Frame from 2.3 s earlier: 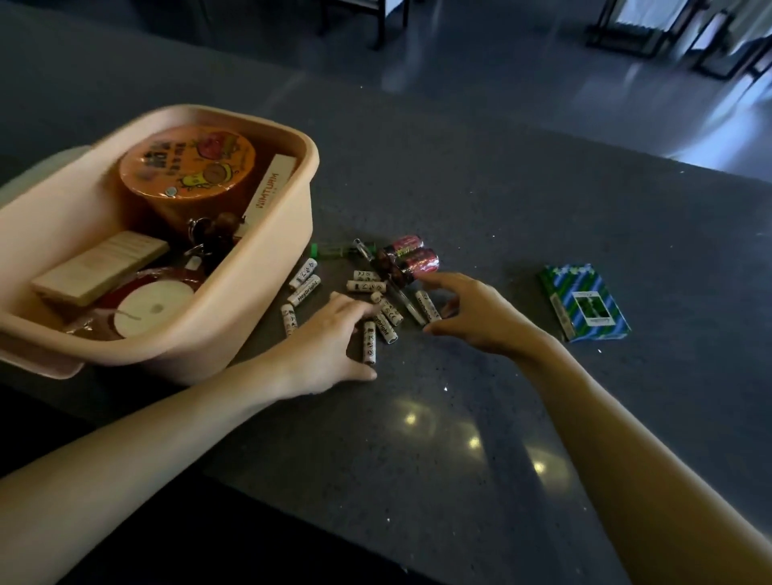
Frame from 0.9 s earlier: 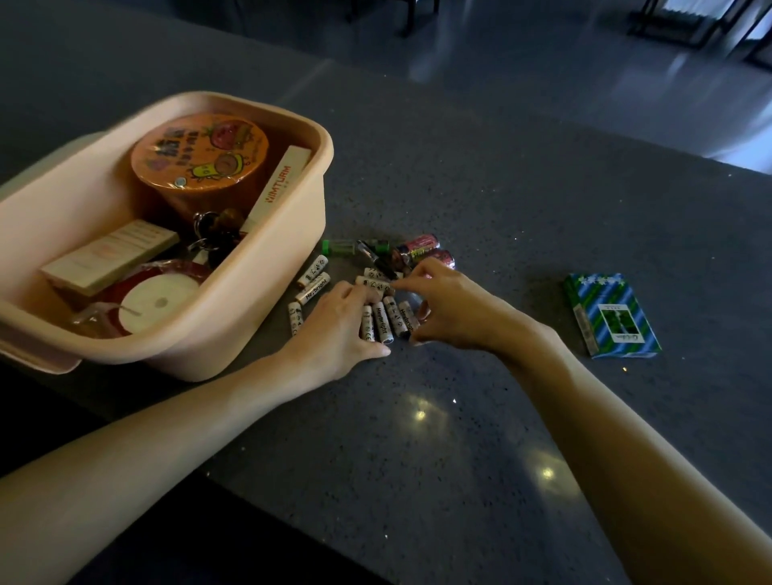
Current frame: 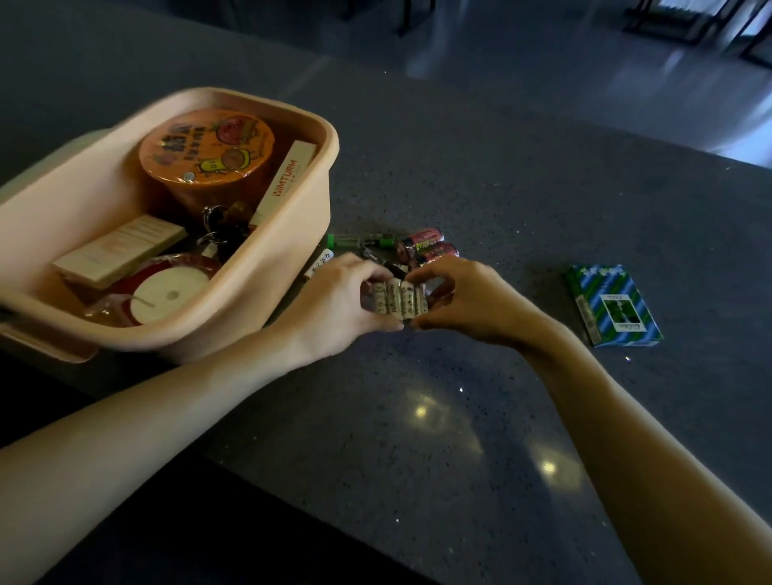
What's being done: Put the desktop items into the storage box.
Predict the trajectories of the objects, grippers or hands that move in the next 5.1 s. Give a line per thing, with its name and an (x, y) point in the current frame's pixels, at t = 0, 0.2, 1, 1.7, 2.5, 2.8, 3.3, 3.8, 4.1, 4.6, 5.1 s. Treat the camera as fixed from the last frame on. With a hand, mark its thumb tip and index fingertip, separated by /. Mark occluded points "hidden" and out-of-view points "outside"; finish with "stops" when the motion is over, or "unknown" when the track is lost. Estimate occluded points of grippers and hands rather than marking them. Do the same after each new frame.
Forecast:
pair of small white batteries: (387, 298) (375, 265) (169, 225) (151, 234) hidden hidden hidden hidden hidden hidden hidden
pair of small white batteries: (414, 300) (404, 263) (198, 223) (169, 230) hidden hidden hidden hidden hidden hidden hidden
pair of small white batteries: (303, 312) (303, 312) (303, 312) (303, 312) (303, 312) (317, 303) (334, 292) (351, 287) (356, 290) (368, 292) (364, 319)
pair of small white batteries: (377, 280) (377, 280) (377, 280) (377, 280) (377, 280) (377, 280) (379, 290) (388, 300) (397, 304) (394, 299) (398, 265)
left hand: (403, 322)/(398, 273) (395, 296)/(387, 237) (165, 251)/(199, 208) (137, 201)/(182, 192) (379, 268)/(381, 202) (360, 324)/(350, 264) (343, 325)/(338, 264) (364, 308)/(357, 246) (371, 318)/(369, 257) (379, 310)/(383, 263) (382, 340)/(383, 287)
right hand: (409, 322)/(403, 276) (398, 289)/(393, 238) (173, 238)/(203, 197) (167, 229)/(183, 195) (413, 274)/(414, 236) (385, 299)/(381, 260) (367, 284)/(374, 263) (376, 311)/(360, 264) (390, 331)/(383, 274) (382, 324)/(379, 278) (383, 290)/(386, 241)

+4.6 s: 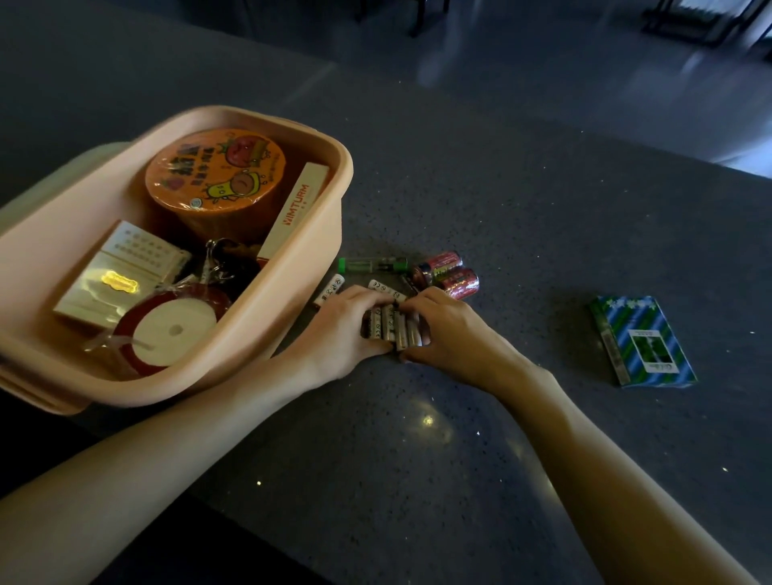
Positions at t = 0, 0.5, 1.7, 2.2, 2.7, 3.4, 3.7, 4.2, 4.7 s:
pair of small white batteries: (381, 323) (374, 358) (101, 251) hidden hidden hidden hidden hidden hidden
pair of small white batteries: (408, 330) (412, 302) (138, 251) hidden hidden hidden hidden hidden hidden
small white battery: (329, 289) (329, 289) hidden hidden hidden hidden (354, 300) (199, 185) (110, 248)
small white battery: (386, 291) (386, 291) (386, 291) (386, 291) (386, 291) (388, 296) (396, 295) (276, 191) (169, 257)
left hand: (392, 341)/(397, 291) (395, 377)/(397, 319) (143, 257)/(190, 222) (275, 294)/(302, 244) (388, 337)/(378, 273) (346, 315)/(346, 265) (360, 314)/(355, 259) (232, 226)/(214, 117) (131, 276)/(150, 204)
right hand: (395, 357)/(392, 307) (398, 326)/(401, 272) (168, 262)/(190, 222) (371, 281)/(391, 245) (444, 314)/(446, 275) (388, 317)/(363, 273) (387, 320)/(383, 271) (259, 232)/(279, 165) (136, 279)/(199, 237)

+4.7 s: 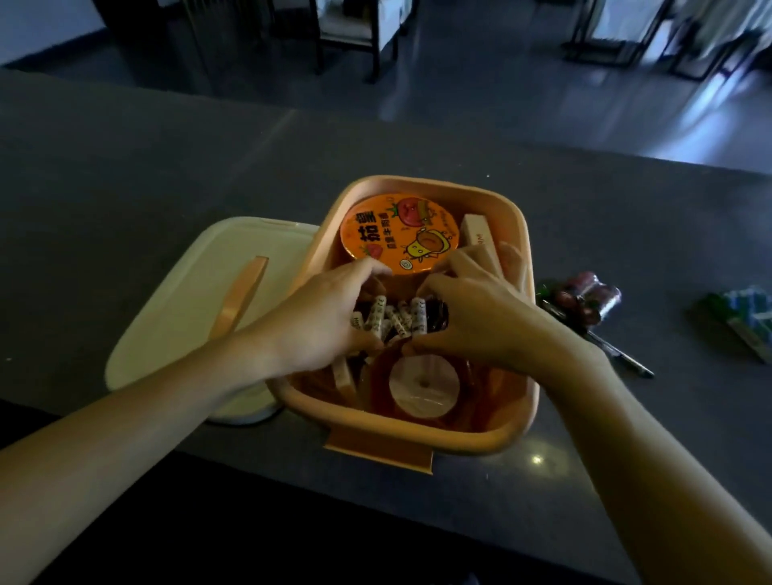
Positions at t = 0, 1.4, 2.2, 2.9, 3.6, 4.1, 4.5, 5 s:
green lighter: (545, 291) (545, 291) (570, 297) (403, 249) (353, 377) (365, 352) stops
black and clear pen: (600, 341) (600, 341) (583, 335) (497, 262) (468, 313) hidden hidden hidden
pack of large red batteries: (589, 298) (589, 298) (589, 298) (589, 298) (589, 298) (589, 298) (589, 298) (633, 293)
left hand: (390, 339)/(406, 272) (577, 313)/(536, 263) (571, 311)/(557, 291) (403, 285)/(394, 259) (386, 333)/(368, 297) (457, 275)/(442, 226) (692, 315)/(669, 241) (644, 323)/(611, 252)
right hand: (399, 341)/(414, 294) (603, 317)/(592, 256) (581, 333)/(582, 327) (480, 241)/(489, 242) (463, 276)/(467, 282) (538, 245)/(537, 242) (710, 302)/(729, 282) (749, 339)/outside

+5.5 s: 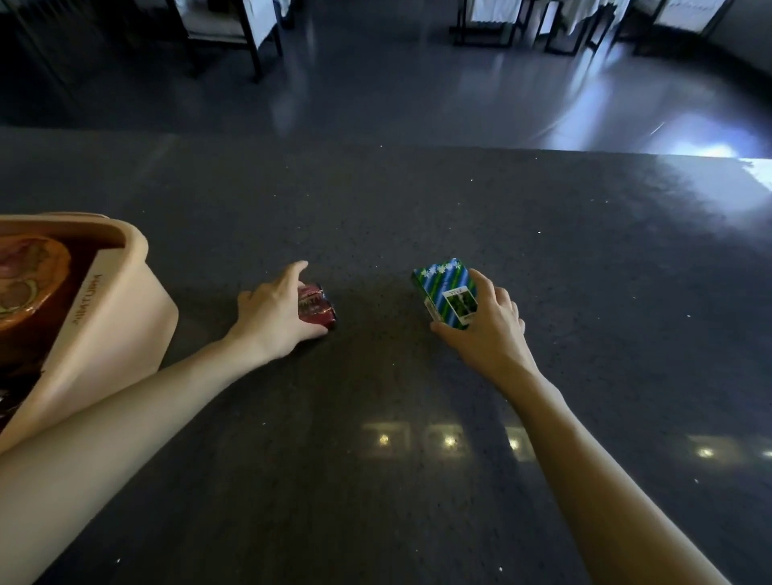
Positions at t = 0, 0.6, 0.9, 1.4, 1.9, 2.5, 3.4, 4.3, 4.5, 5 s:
orange storage box: (66, 320) (66, 320) (66, 320) (66, 320) (66, 320) (66, 320) (10, 416) (39, 357) (35, 359) (30, 369)
pack of large red batteries: (314, 306) outside outside outside outside stops
green and blue striped card box: (449, 293) (189, 257) outside outside outside outside (67, 339) stops
left hand: (331, 326)/(306, 258) (55, 351)/(12, 236) outside outside outside outside outside outside outside outside
right hand: (434, 320)/(470, 264) (149, 311)/(181, 207) outside outside outside outside outside (17, 341)/(143, 285) (22, 340)/(144, 274) outside

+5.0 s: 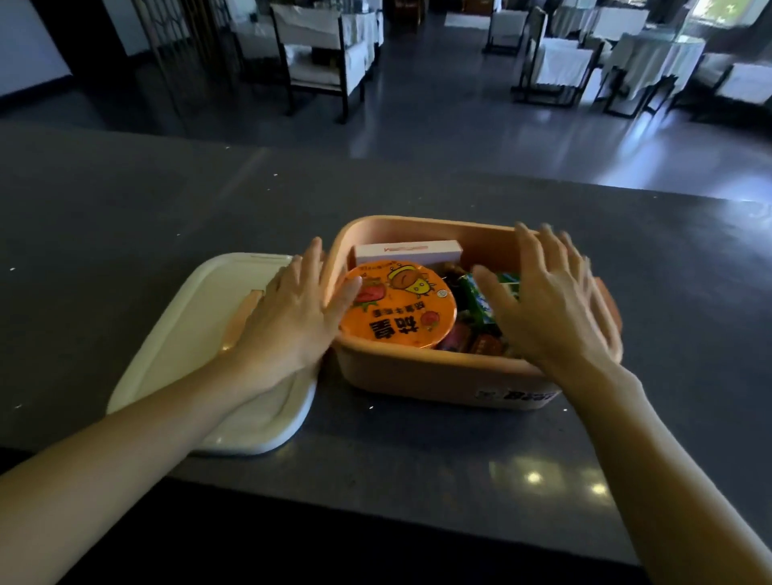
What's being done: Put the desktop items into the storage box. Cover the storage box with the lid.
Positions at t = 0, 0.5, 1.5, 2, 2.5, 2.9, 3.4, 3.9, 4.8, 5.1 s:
orange storage box: (464, 316) (464, 316) (464, 316) (464, 316) (464, 316) (464, 316) (464, 316) (464, 316) (464, 316) (449, 387)
cream lid with orange handle: (229, 344) (229, 342) (163, 309) (220, 188) (475, 287) (470, 290) (470, 289) (462, 291) stops
left hand: (360, 276)/(318, 232) (208, 316)/(215, 287) (137, 254)/(119, 238) (100, 70)/(144, 143) (395, 234)/(363, 238) (419, 254)/(375, 221) (406, 253)/(361, 217) (377, 249)/(321, 216) (380, 252)/(336, 198) (389, 255)/(343, 225)
right hand: (478, 262)/(517, 221) (190, 395)/(233, 353) (191, 298)/(273, 279) (332, 133)/(409, 116) (554, 241)/(599, 208) (523, 267)/(549, 238) (539, 259)/(567, 236) (549, 263)/(608, 251) (547, 257)/(598, 273) (529, 262)/(585, 275)

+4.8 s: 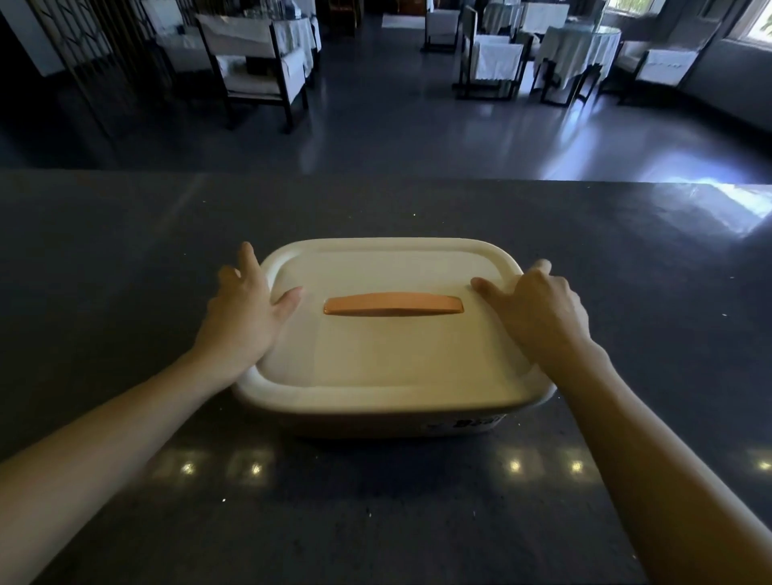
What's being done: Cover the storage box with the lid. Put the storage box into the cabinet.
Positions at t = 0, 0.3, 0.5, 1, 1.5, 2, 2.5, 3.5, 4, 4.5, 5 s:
orange storage box: (396, 425) (392, 425) (393, 425) (384, 416) (454, 412) outside outside hidden hidden hidden hidden
cream lid with orange handle: (393, 320) (394, 320) (393, 321) (393, 312) (523, 313) outside hidden hidden hidden hidden hidden
left hand: (304, 287)/(248, 233) (314, 289)/(264, 259) (317, 290)/(269, 258) (320, 276)/(277, 240) (466, 236)/(448, 187) outside unknown
right hand: (477, 273)/(529, 283) (459, 281)/(519, 284) (460, 283)/(517, 257) (463, 279)/(519, 255) (638, 321)/(750, 335) unknown

